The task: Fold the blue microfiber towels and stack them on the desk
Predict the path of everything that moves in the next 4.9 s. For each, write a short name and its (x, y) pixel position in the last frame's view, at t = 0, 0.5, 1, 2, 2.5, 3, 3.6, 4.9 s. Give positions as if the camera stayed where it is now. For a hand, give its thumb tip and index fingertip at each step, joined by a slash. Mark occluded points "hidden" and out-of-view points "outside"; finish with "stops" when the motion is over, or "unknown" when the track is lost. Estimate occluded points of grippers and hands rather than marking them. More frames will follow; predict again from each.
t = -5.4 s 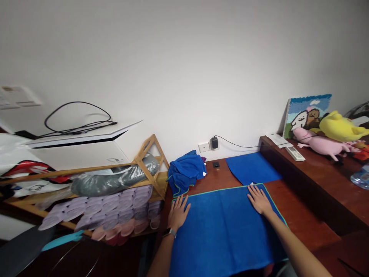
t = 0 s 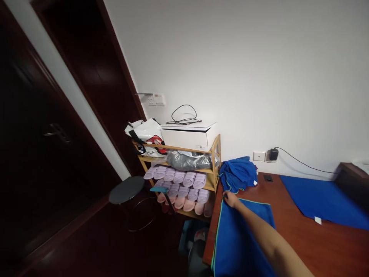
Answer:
blue microfiber towel with green trim: (242, 240) (242, 244) (253, 250) (345, 262) outside (319, 275) (277, 242) (277, 242)
right hand: (222, 197)/(221, 196) (225, 198)/(223, 197) (262, 191)/(260, 191) outside outside outside (292, 247)/(288, 233) (297, 237)/(295, 224)

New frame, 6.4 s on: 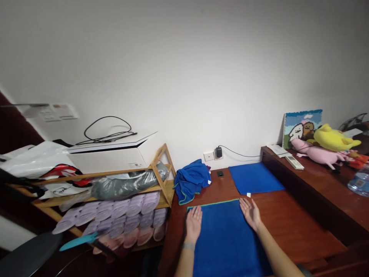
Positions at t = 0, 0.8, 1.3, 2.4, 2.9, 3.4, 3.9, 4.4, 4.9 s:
left hand: (192, 210)/(194, 204) (185, 210)/(188, 203) (188, 219)/(191, 213) (208, 229)/(212, 221) (187, 246)/(190, 233) (175, 270)/(177, 255) (186, 247)/(188, 235) (195, 225)/(197, 217) (197, 215)/(200, 207)
right hand: (248, 198)/(244, 197) (251, 196)/(246, 193) (249, 203)/(245, 201) (236, 224)/(230, 221) (257, 230)/(247, 223) (279, 239)/(269, 231) (265, 231)/(256, 225) (243, 218)/(237, 215) (246, 207)/(238, 203)

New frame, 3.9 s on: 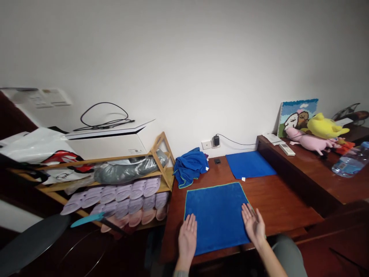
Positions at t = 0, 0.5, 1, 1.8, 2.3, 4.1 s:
left hand: (185, 222)/(187, 213) (193, 205)/(195, 198) (195, 196)/(198, 190) (201, 189)/(203, 185) (190, 189)/(192, 183) (180, 236)/(185, 229)
right hand: (255, 207)/(248, 203) (236, 198)/(231, 196) (239, 189)/(233, 185) (227, 183)/(222, 182) (236, 181)/(230, 179) (277, 221)/(269, 215)

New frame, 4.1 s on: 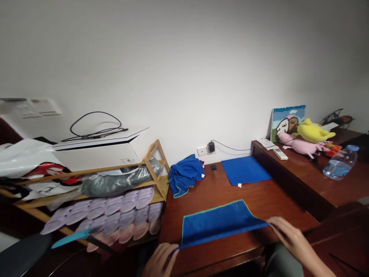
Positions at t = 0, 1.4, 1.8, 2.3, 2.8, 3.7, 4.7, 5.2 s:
blue microfiber towel with green trim: (218, 223) (242, 167) (245, 170) stops
blue microfiber towel with green trim: (184, 175) (184, 175) (184, 175) (184, 175) (184, 174) (216, 241) (197, 242) (209, 220)
left hand: (174, 253)/(179, 245) (228, 182)/(230, 184) (220, 195)/(225, 191) (177, 188)/(177, 187) (185, 174)/(183, 178) (196, 187)/(202, 180) (124, 158)/(125, 157) (124, 171)/(124, 170)

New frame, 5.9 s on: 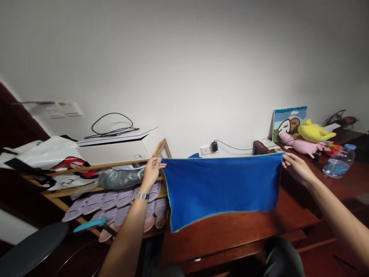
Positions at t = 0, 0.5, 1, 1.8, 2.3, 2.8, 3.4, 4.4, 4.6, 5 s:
blue microfiber towel with green trim: (222, 186) (221, 200) (222, 215) stops
left hand: (162, 156)/(160, 160) (169, 219)/(169, 224) (177, 242)/(175, 247) (189, 219)/(188, 209) (194, 196)/(195, 190) (186, 195)/(185, 189) (186, 196)/(185, 190) (189, 197)/(188, 190) (196, 194)/(197, 188) (184, 197)/(185, 190)
right hand: (282, 155)/(283, 157) (279, 201)/(280, 207) (277, 218)/(276, 219) (239, 214)/(237, 206) (228, 184)/(223, 184) (261, 180)/(258, 179) (244, 181)/(244, 178) (251, 190)/(251, 186) (237, 176)/(234, 176) (259, 176)/(252, 177)

